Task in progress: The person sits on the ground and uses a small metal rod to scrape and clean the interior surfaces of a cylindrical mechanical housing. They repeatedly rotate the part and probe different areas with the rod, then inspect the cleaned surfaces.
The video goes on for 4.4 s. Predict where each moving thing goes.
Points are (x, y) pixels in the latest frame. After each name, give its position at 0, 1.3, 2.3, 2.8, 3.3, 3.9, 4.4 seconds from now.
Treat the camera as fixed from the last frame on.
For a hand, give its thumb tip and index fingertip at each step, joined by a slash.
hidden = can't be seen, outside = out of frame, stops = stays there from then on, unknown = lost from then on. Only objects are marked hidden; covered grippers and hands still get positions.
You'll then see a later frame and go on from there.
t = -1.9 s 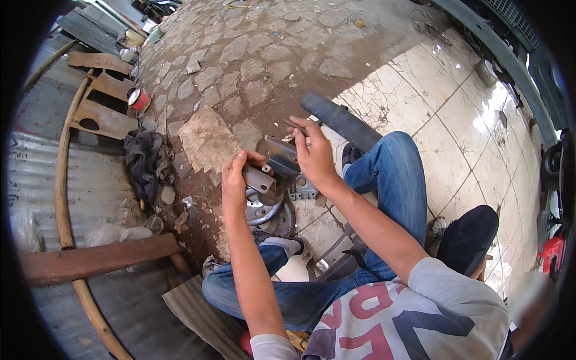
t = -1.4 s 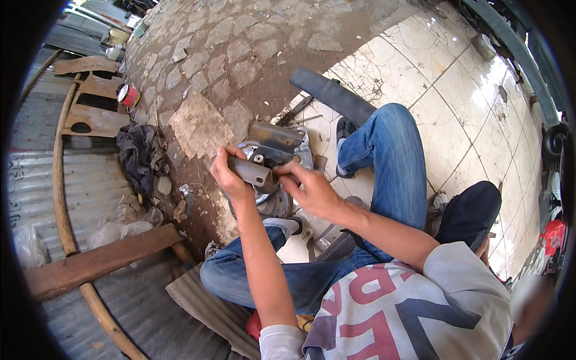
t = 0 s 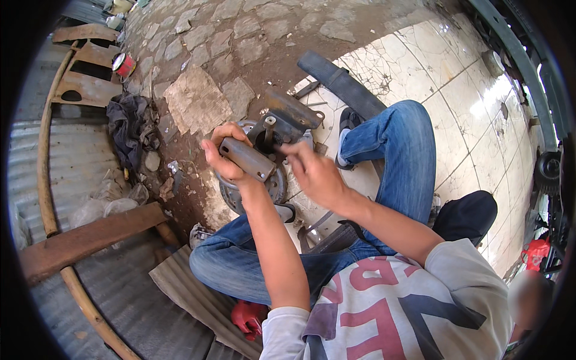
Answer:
metal housing with two brackets and a central shaft: (269, 136) (266, 144) (257, 152) (261, 144) (266, 151) (271, 158) (268, 157)
small brown metal rod: (282, 148) (274, 158) (274, 164) (271, 160) (275, 164) (276, 172) (274, 172)
left hand: (197, 143)/(240, 136) (189, 159)/(234, 146) (181, 163)/(223, 155) (207, 145)/(229, 141) (232, 135)/(248, 143) (221, 146)/(251, 149) (215, 145)/(249, 149)
right hand: (291, 157)/(290, 146) (284, 168)/(280, 159) (287, 170)/(284, 159) (278, 166)/(277, 156) (280, 172)/(277, 161) (284, 180)/(281, 169) (285, 180)/(281, 170)

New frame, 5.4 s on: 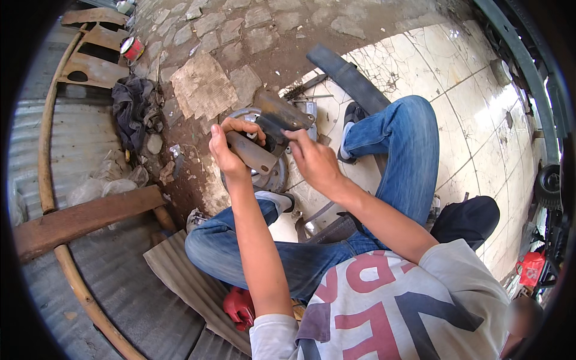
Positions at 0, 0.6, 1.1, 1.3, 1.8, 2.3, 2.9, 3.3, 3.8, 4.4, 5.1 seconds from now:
metal housing with two brackets and a central shaft: (268, 133) (272, 133) (269, 133) (263, 137) (253, 128) (264, 127) (264, 120) (263, 124) (266, 124) (269, 123) (263, 132)
small brown metal rod: (287, 134) (284, 133) (300, 151) (285, 161) (288, 151) (287, 149) (282, 132) (275, 137) (291, 146) (303, 86) (274, 111)
left hand: (208, 125)/(249, 130) (212, 122)/(251, 128) (224, 123)/(238, 128) (212, 132)/(231, 137) (201, 131)/(217, 133) (204, 138)/(221, 138) (216, 123)/(232, 122) (212, 130)/(232, 137) (220, 128)/(239, 138) (226, 115)/(242, 132) (248, 126)/(234, 121)
right hand: (294, 148)/(291, 134) (297, 148)/(290, 134) (310, 161)/(299, 140) (289, 167)/(278, 148) (285, 155)/(283, 141) (282, 153)/(278, 138) (286, 140)/(283, 130) (283, 145)/(279, 136) (297, 151)/(288, 145) (301, 93)/(295, 75) (271, 124)/(270, 108)

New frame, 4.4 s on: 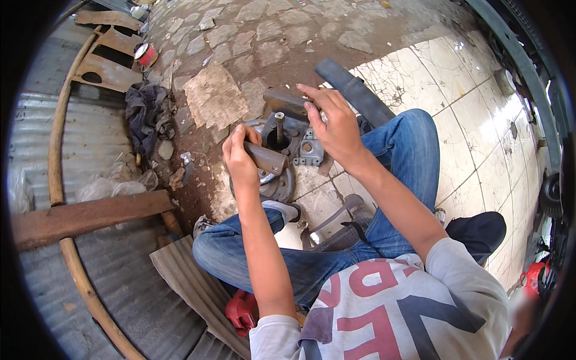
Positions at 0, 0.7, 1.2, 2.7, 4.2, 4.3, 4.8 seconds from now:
small brown metal rod: (310, 101) (283, 124) (282, 102) (294, 145) (284, 152) (292, 148) (287, 155)
left hand: (239, 126)/(252, 142) (259, 136)/(245, 132) (273, 148)/(263, 127) (252, 119)/(255, 122) (237, 135)/(247, 133) (235, 141)/(243, 139) (235, 152)/(246, 147)
right hand: (308, 107)/(302, 90) (280, 135)/(279, 120) (282, 132)/(280, 115) (297, 153)/(293, 141) (291, 161)/(287, 147) (292, 157)/(290, 145) (301, 158)/(296, 148)

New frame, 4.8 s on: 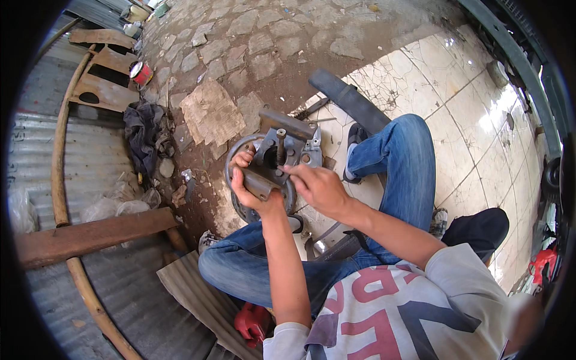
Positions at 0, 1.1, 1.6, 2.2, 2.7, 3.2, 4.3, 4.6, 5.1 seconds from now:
metal housing with two brackets and a central shaft: (275, 154) (273, 162) (271, 156) (263, 148) (267, 151) (271, 155) (274, 149) stops
small brown metal rod: (284, 171) (306, 157) (316, 183) (285, 108) (295, 113) (288, 166) (280, 168) (280, 167) (285, 173)
left hand: (234, 171)/(244, 165) (249, 188)/(256, 182) (313, 202)/(293, 175) (230, 167)/(232, 154) (227, 162)/(240, 145) (243, 171)/(246, 159) (248, 166)/(253, 155) (248, 165)/(254, 152) (246, 168)/(251, 157)
right hand: (298, 173)/(293, 163) (313, 167)/(304, 159) (287, 142)/(293, 120) (270, 122)/(268, 104) (274, 123)/(271, 99) (298, 172)/(291, 161) (291, 172)/(279, 166) (292, 173)/(278, 166) (299, 181)/(284, 173)

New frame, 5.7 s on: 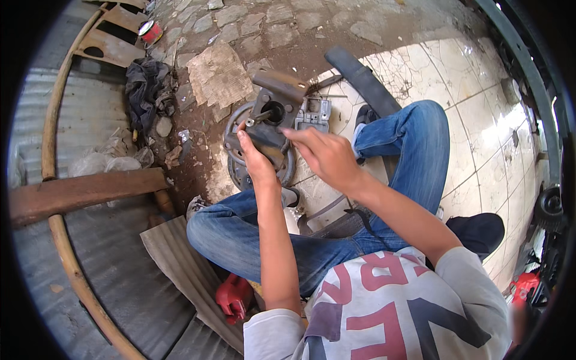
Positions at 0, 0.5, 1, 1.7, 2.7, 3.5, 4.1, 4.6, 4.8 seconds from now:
metal housing with two brackets and a central shaft: (271, 116) (273, 116) (285, 118) (295, 113) (286, 108) (291, 111) (283, 111) (277, 115) (276, 115)
small brown metal rod: (284, 131) (294, 138) (302, 75) (325, 72) (297, 118) (312, 130) (306, 111) (303, 129) (303, 133)
left hand: (236, 132)/(249, 120) (241, 128)/(250, 117) (266, 123)/(261, 120) (273, 111)/(268, 110) (261, 108)/(261, 109) (260, 113)/(264, 110) (242, 123)/(258, 112) (238, 127)/(253, 116) (239, 128)/(255, 117)
right hand: (296, 151)/(287, 140) (303, 147)/(295, 134) (313, 76)/(305, 65) (326, 72)/(320, 64) (304, 135)/(301, 121) (317, 136)/(314, 120) (314, 125)/(311, 108) (311, 137)/(306, 122) (311, 145)/(302, 132)

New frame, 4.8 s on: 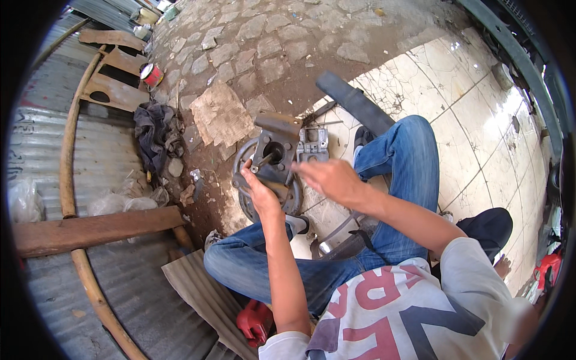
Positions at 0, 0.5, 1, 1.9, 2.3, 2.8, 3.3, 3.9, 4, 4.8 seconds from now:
metal housing with two brackets and a central shaft: (272, 154) (268, 155) (274, 155) (283, 151) (281, 168) (285, 172) (287, 160) (288, 155) (289, 156) (284, 158)
small brown metal rod: (296, 168) (291, 166) (289, 164) (292, 160) (293, 175) (308, 125) (301, 119) (326, 147) (324, 164) (302, 150)
left hand: (240, 170)/(253, 158) (237, 171)/(248, 160) (244, 174)/(251, 161) (253, 168)/(261, 155) (256, 181)/(262, 164) (254, 179)/(265, 164) (265, 169)/(266, 165) (275, 162)/(266, 157) (277, 163)/(267, 159) (271, 167)/(262, 165)
right hand: (305, 178)/(296, 168) (300, 172)/(296, 164) (299, 176)/(291, 167) (302, 170)/(296, 158) (305, 185)/(297, 174) (292, 146)/(298, 128) (283, 126)/(296, 112) (332, 164)/(326, 144) (325, 171)/(320, 151) (314, 167)/(299, 144)

